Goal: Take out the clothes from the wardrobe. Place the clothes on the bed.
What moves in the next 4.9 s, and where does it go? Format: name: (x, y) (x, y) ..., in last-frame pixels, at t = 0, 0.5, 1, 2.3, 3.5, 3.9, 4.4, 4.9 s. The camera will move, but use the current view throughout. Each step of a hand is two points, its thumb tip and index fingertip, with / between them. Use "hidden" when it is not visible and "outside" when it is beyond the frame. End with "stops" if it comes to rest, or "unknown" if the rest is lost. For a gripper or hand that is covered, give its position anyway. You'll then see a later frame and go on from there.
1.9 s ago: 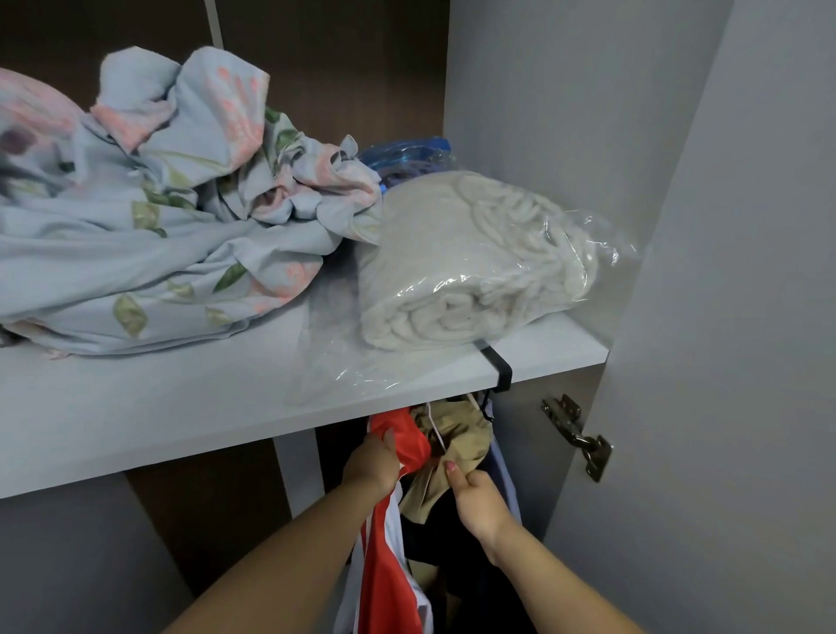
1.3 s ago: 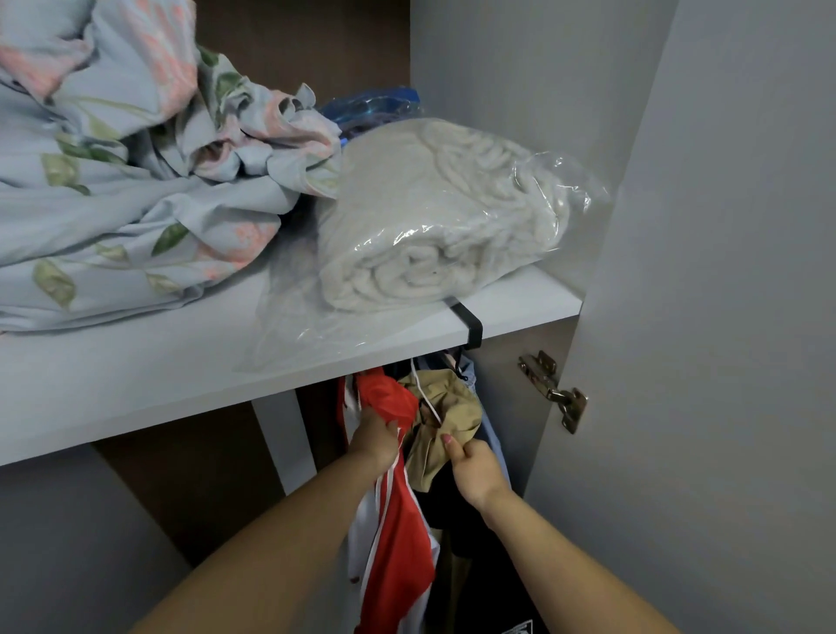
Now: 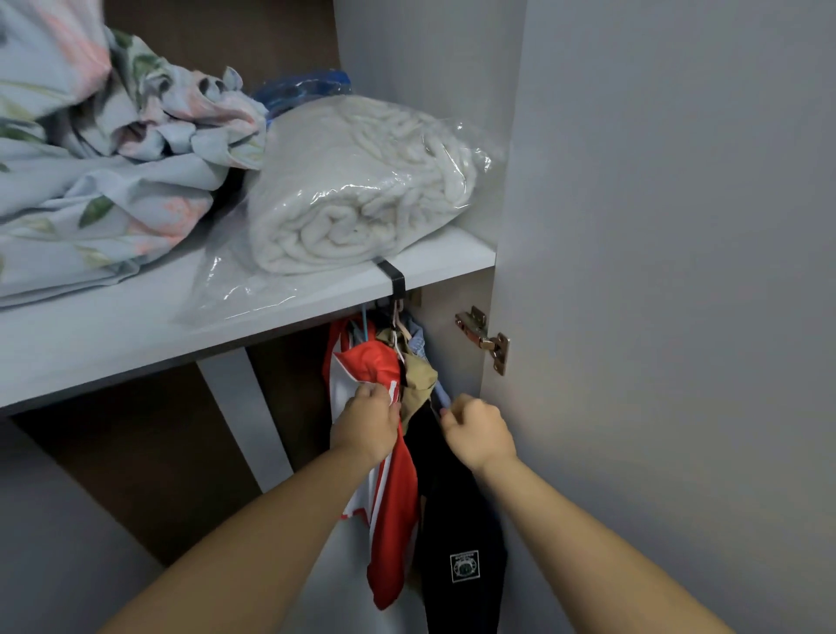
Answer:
left hand: (394, 402)/(384, 401) (501, 551)/(486, 543) outside unknown
right hand: (446, 409)/(452, 420) (546, 597)/(566, 597) outside unknown

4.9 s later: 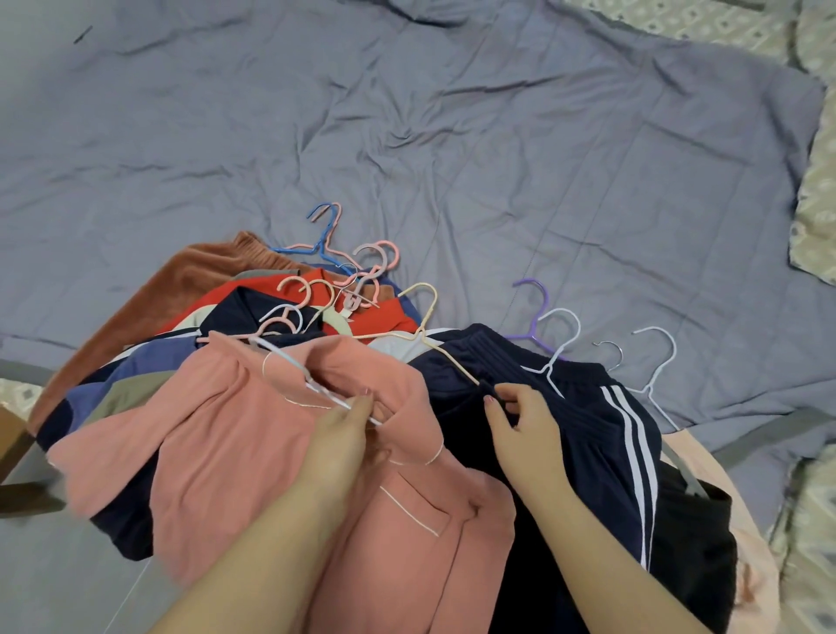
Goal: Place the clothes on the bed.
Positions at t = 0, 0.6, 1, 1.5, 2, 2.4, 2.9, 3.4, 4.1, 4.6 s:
pink pajama shirt: (333, 490) (325, 515) (310, 516) (310, 502) (305, 523) (268, 596) outside hidden hidden hidden
dark navy garment on cream hanger: (464, 412) (464, 412) (430, 437) (401, 423) (432, 570) outside hidden hidden hidden hidden
left hand: (375, 392)/(383, 408) (347, 418)/(356, 425) (341, 429)/(357, 429) (376, 424)/(379, 397) (349, 465)/(362, 455) (261, 600)/(276, 584) unknown
right hand: (488, 398)/(489, 387) (463, 395)/(487, 370) (443, 386)/(434, 401) (409, 439)/(391, 439) (352, 476)/(378, 497) (290, 594)/(283, 625) unknown

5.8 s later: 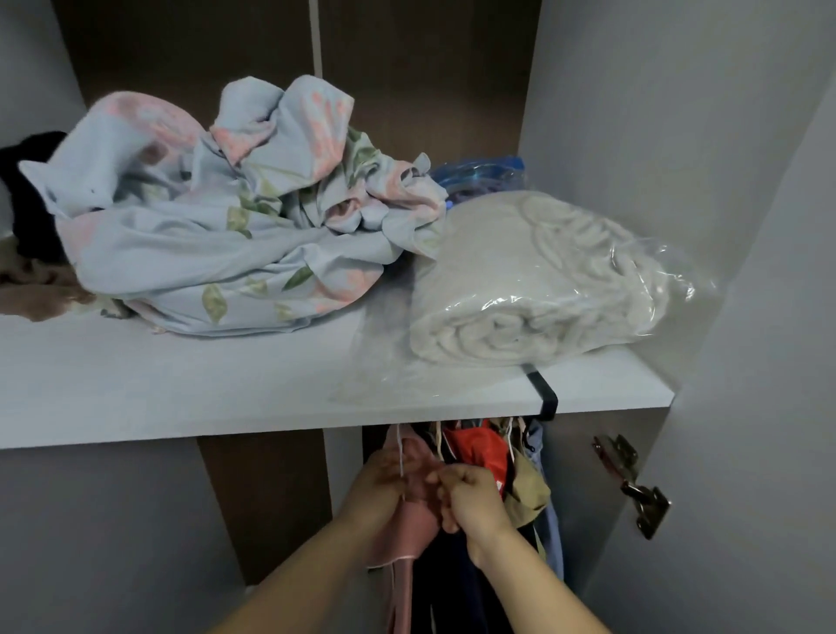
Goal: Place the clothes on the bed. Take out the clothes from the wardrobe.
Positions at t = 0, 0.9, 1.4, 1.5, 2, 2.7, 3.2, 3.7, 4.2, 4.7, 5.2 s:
pink pajama shirt: (405, 529) (409, 552) (405, 557) (409, 565) (439, 581) (437, 566) (435, 523) (435, 523) (435, 523) hidden hidden
dark navy garment on cream hanger: (457, 582) (458, 590) (459, 601) (465, 602) (509, 633) (499, 622) outside outside outside hidden hidden
left hand: (414, 485)/(422, 472) (413, 472)/(427, 456) (432, 484)/(431, 490) (446, 502)/(453, 485) (501, 502)/(504, 484) (474, 510)/(479, 516) outside outside unknown
right hand: (448, 477)/(430, 487) (452, 457)/(440, 465) (470, 491)/(456, 489) (474, 494)/(459, 490) (527, 486)/(510, 478) (531, 519)/(518, 515) outside unknown

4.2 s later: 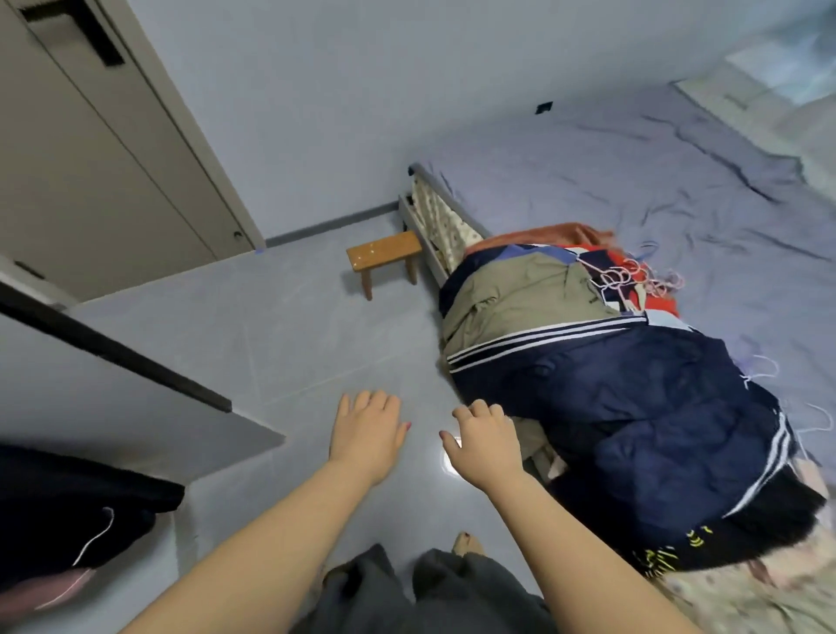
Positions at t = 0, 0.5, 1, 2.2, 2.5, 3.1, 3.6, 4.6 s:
navy striped pants on white hanger: (666, 425) (666, 425) (666, 425) (666, 425) (666, 425) (669, 432) (662, 426) (574, 352)
navy striped pants on purple hanger: (562, 350) (562, 350) (562, 350) (562, 350) (562, 350) (562, 350) (655, 380) (579, 365)
left hand: (407, 418)/(397, 404) (583, 394)/(569, 378) (658, 321)/(646, 312) (751, 373)/(740, 366) (745, 376)/(746, 368) (761, 386)/(755, 373) (764, 396)/(761, 387) (631, 289)/(637, 278)
right hand: (443, 427)/(456, 412) (605, 430)/(613, 427) (676, 381)/(690, 388) (778, 419)/(787, 415) (779, 404)/(787, 400) (756, 389)/(750, 394) (760, 398)/(758, 394) (649, 299)/(635, 317)

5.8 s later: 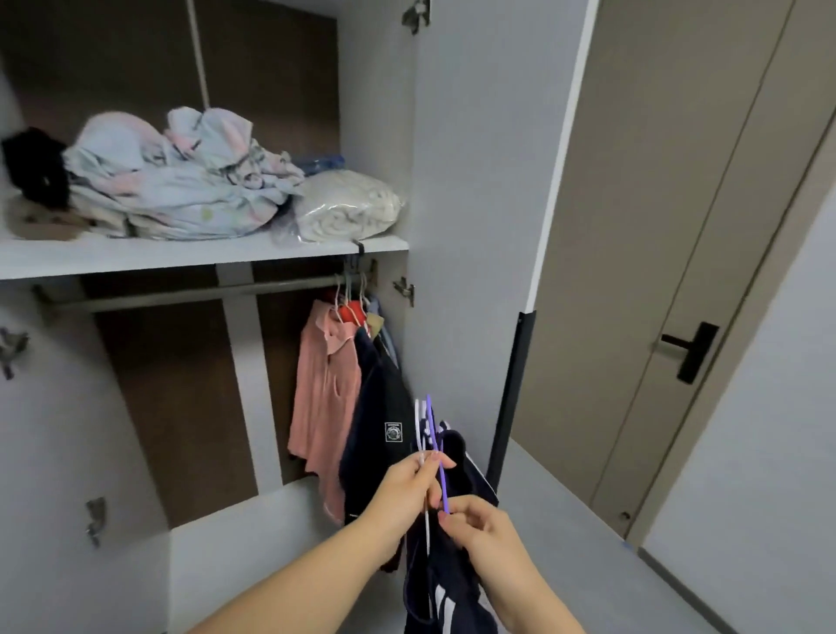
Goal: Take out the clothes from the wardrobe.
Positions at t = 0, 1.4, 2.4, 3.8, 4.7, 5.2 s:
navy striped pants on white hanger: (425, 575) (212, 459) (171, 470) (125, 367) (96, 376) (116, 362)
navy striped pants on purple hanger: (468, 562) (288, 432) (328, 404) (211, 378) (154, 402) (160, 404)
left hand: (434, 457)/(452, 470) (182, 349)/(202, 362) (156, 342)/(163, 340) (114, 341)/(118, 339) (85, 362)/(89, 362) (100, 362)/(100, 360)
right hand: (440, 525)/(435, 523) (276, 360)/(262, 360) (297, 313)/(297, 317) (200, 343)/(188, 340) (126, 361)/(106, 368) (163, 350)/(150, 355)

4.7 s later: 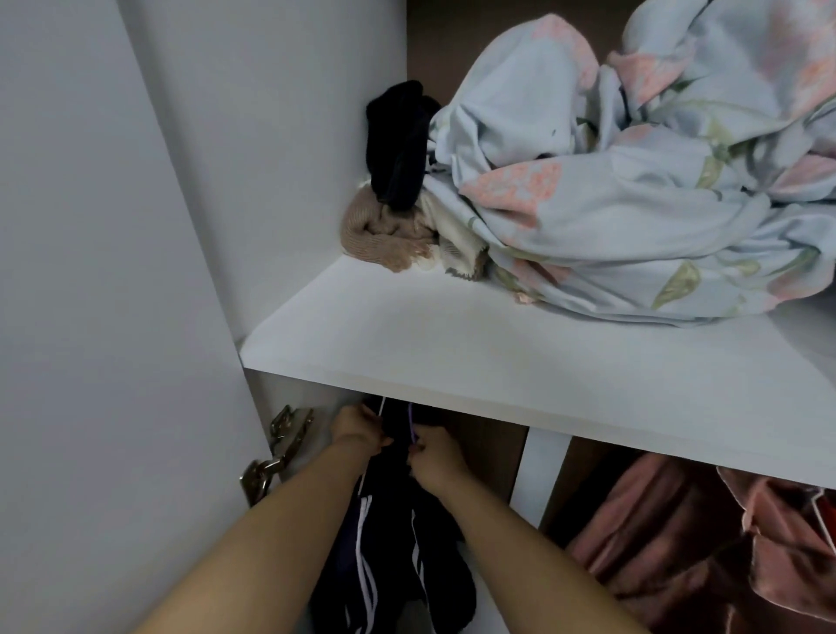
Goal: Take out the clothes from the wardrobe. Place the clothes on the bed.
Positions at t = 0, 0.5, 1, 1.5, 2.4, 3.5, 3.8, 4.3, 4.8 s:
navy striped pants on white hanger: (359, 556) (389, 591) outside outside hidden hidden hidden hidden hidden
navy striped pants on purple hanger: (428, 549) (434, 589) (434, 589) (434, 589) hidden hidden hidden hidden hidden
left hand: (377, 422)/(381, 423) (390, 436)/(388, 442) (512, 608)/(505, 621) outside unknown
right hand: (417, 453)/(393, 451) (465, 471)/(446, 467) outside outside unknown

